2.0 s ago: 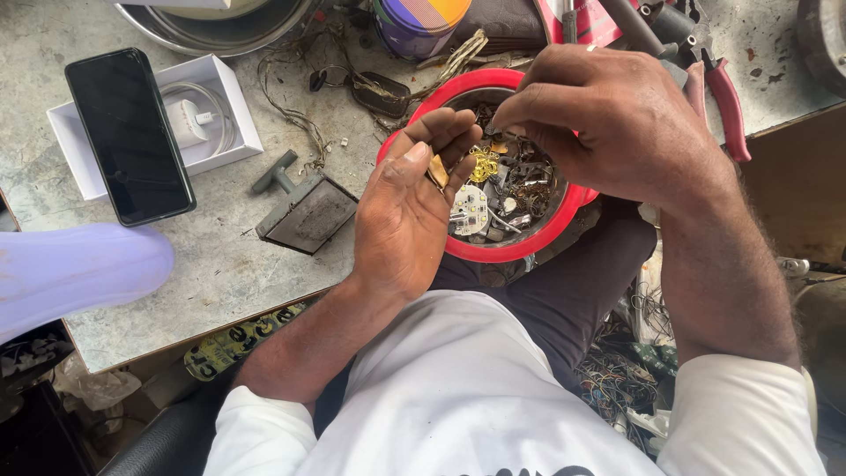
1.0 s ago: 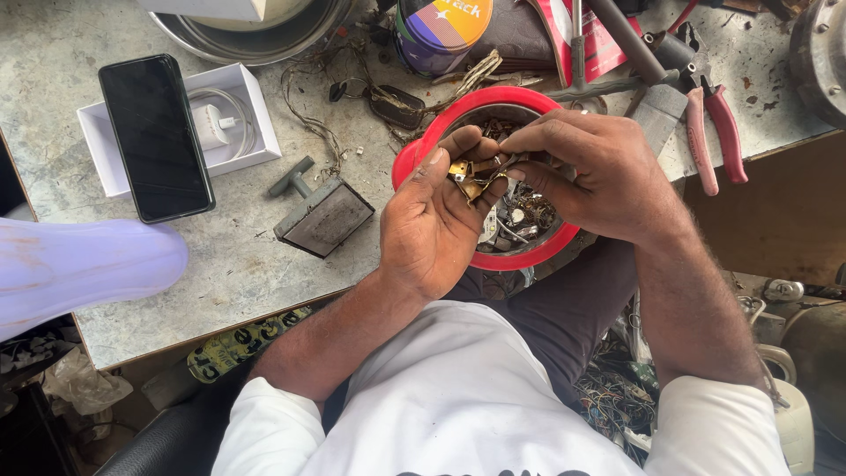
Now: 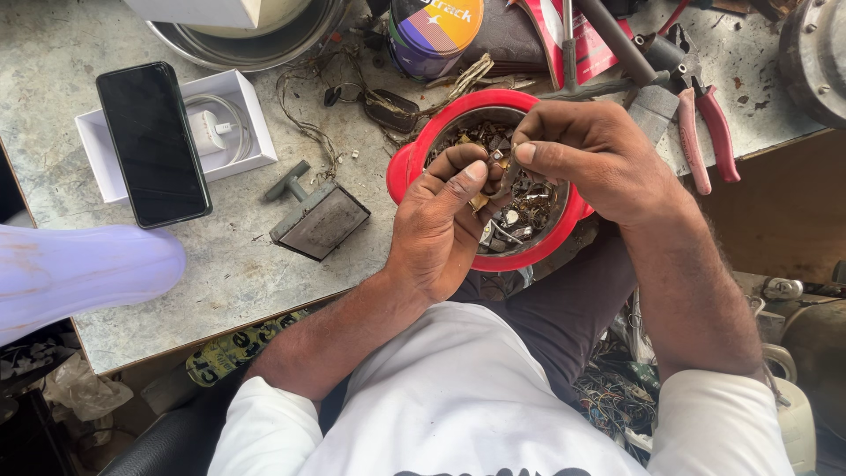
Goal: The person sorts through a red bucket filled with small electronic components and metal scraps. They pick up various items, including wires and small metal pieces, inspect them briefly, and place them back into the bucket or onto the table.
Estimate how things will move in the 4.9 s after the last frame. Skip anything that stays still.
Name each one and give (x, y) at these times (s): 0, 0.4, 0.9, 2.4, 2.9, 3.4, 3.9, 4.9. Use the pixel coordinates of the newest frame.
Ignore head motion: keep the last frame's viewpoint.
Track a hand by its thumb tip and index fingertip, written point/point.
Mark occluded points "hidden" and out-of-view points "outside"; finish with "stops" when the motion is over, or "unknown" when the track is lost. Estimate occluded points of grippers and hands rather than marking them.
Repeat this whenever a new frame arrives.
handful of brass and metal scraps: (486, 189) (489, 193) hidden hidden hidden hidden (563, 331) (522, 331)
thin twisted silver wire: hidden hidden hidden hidden hidden (596, 313) (616, 351) hidden
left hand: (472, 171)/(480, 155) (477, 171)/(487, 155) (414, 205)/(414, 205) (439, 232)/(422, 256) (575, 225)/(553, 246) (557, 300)/(544, 330) (558, 297)/(564, 323) (542, 299)/(534, 326)
right hand: (523, 150)/(515, 152) (546, 203)/(543, 190) (549, 253)/(518, 240) unknown

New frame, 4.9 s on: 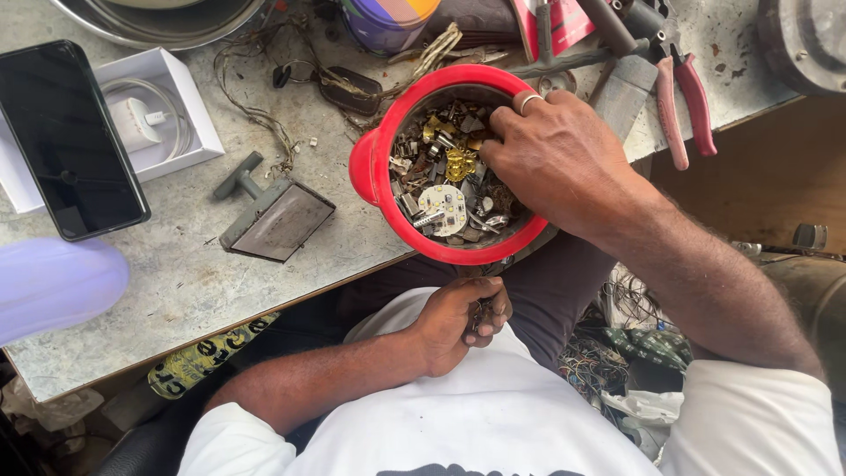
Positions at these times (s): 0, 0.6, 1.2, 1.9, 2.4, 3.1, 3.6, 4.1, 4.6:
handful of brass and metal scraps: (478, 315) (471, 313) (477, 311) (478, 314) (484, 306) (486, 298) (464, 304) (448, 302) (449, 300)
small silver metal connector: hidden (498, 159) (543, 166) (600, 174) outside hidden hidden hidden hidden
left hand: (498, 280)/(491, 308) (491, 278)/(483, 306) (494, 276)/(487, 304) (497, 279)/(489, 305) (500, 269)/(495, 294) (503, 261)/(509, 271) (475, 277)/(484, 277) (459, 266)/(467, 279) (459, 266)/(467, 278)
right hand: (515, 164)/(504, 154) (522, 165)/(499, 144) (465, 177)/(456, 145) (617, 187)/(614, 148) outside outside (575, 188)/(546, 154) (499, 170)/(477, 143) (499, 191)/(482, 168)

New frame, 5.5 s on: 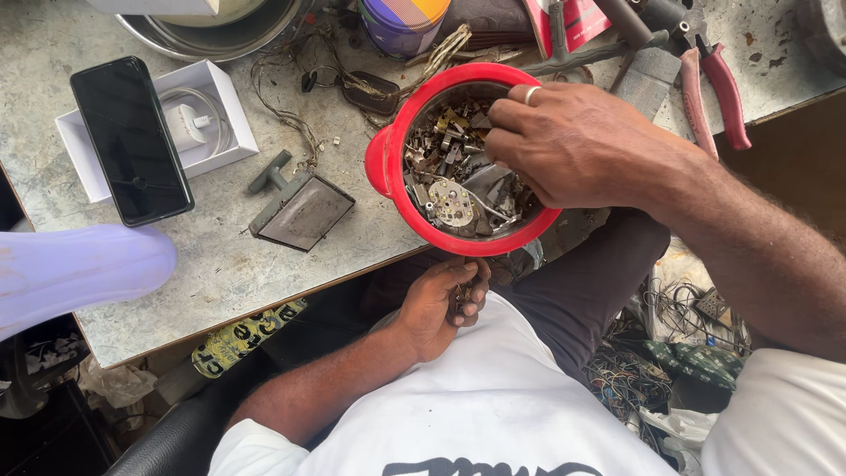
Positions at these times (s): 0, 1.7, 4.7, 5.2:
handful of brass and metal scraps: (461, 296) (529, 280) hidden hidden
left hand: (473, 266)/(482, 275) (524, 247)/(551, 256) (458, 214)/(473, 217) (470, 207)/(484, 208)
right hand: (524, 166)/(508, 147) outside unknown

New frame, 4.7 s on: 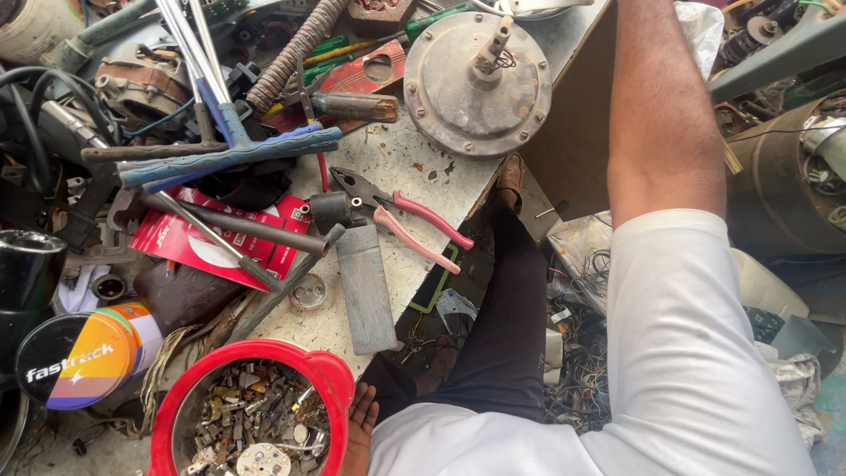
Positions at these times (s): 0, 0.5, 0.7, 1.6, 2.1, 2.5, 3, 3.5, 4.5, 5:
round white LED circuit board: (263, 463) (263, 463) (263, 463) (272, 454) (287, 426) (377, 326) (372, 415) (367, 427) (550, 135) hidden
crumpled gold metal clump: hidden hidden hidden hidden (279, 449) (279, 449) (283, 474) (335, 455) (512, 125) hidden
left hand: (343, 389)/(362, 374) (346, 379)/(363, 364) (341, 395)/(356, 378) outside outside (257, 464)/(244, 444) outside outside (299, 465)/(264, 445) (300, 455)/(275, 412)

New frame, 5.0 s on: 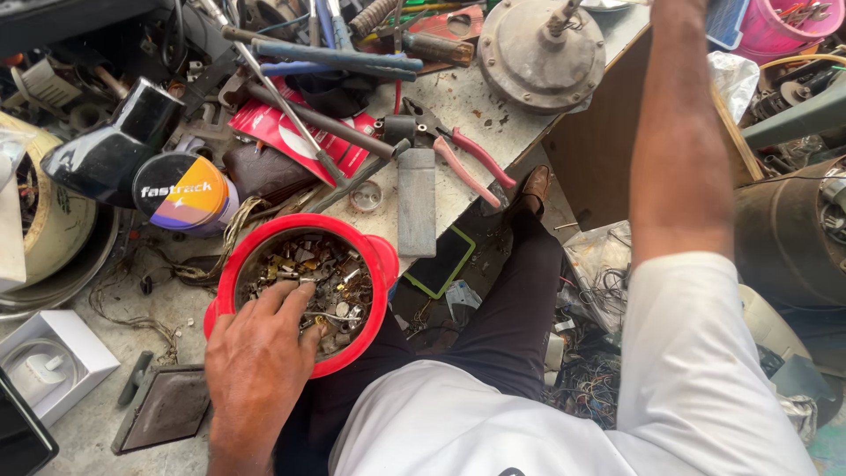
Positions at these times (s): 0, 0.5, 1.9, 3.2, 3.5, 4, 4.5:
bent white wire: (330, 316) (330, 316) (204, 321) (226, 417) (218, 392) (199, 441) (248, 408)
left hand: (316, 331)/(305, 286) (280, 281)/(277, 262) (220, 312)/(205, 304) (193, 435)/(212, 409) (212, 410)/(221, 385) (199, 436)/(196, 413) (241, 392)/(221, 388)

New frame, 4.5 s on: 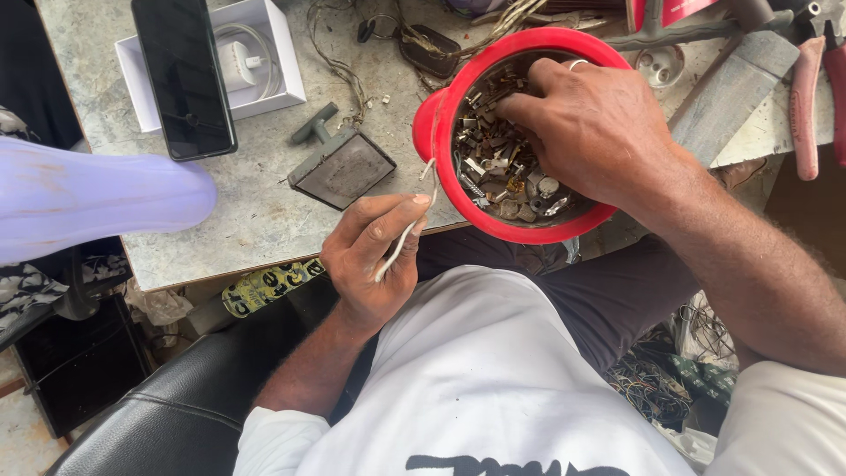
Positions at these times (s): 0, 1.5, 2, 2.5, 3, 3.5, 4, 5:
bent white wire: (407, 230) (492, 230) hidden hidden hidden hidden hidden hidden
bunch of small silver metal pieces: hidden hidden hidden hidden (422, 215) (360, 231) (361, 231) (404, 186)
left hand: (427, 216)/(422, 201) (499, 235)/(497, 207) (438, 239)/(432, 224) (495, 237)/(521, 204) (383, 190)/(419, 165) (360, 242)/(352, 166) (361, 257)/(365, 168) (376, 178)/(421, 123)

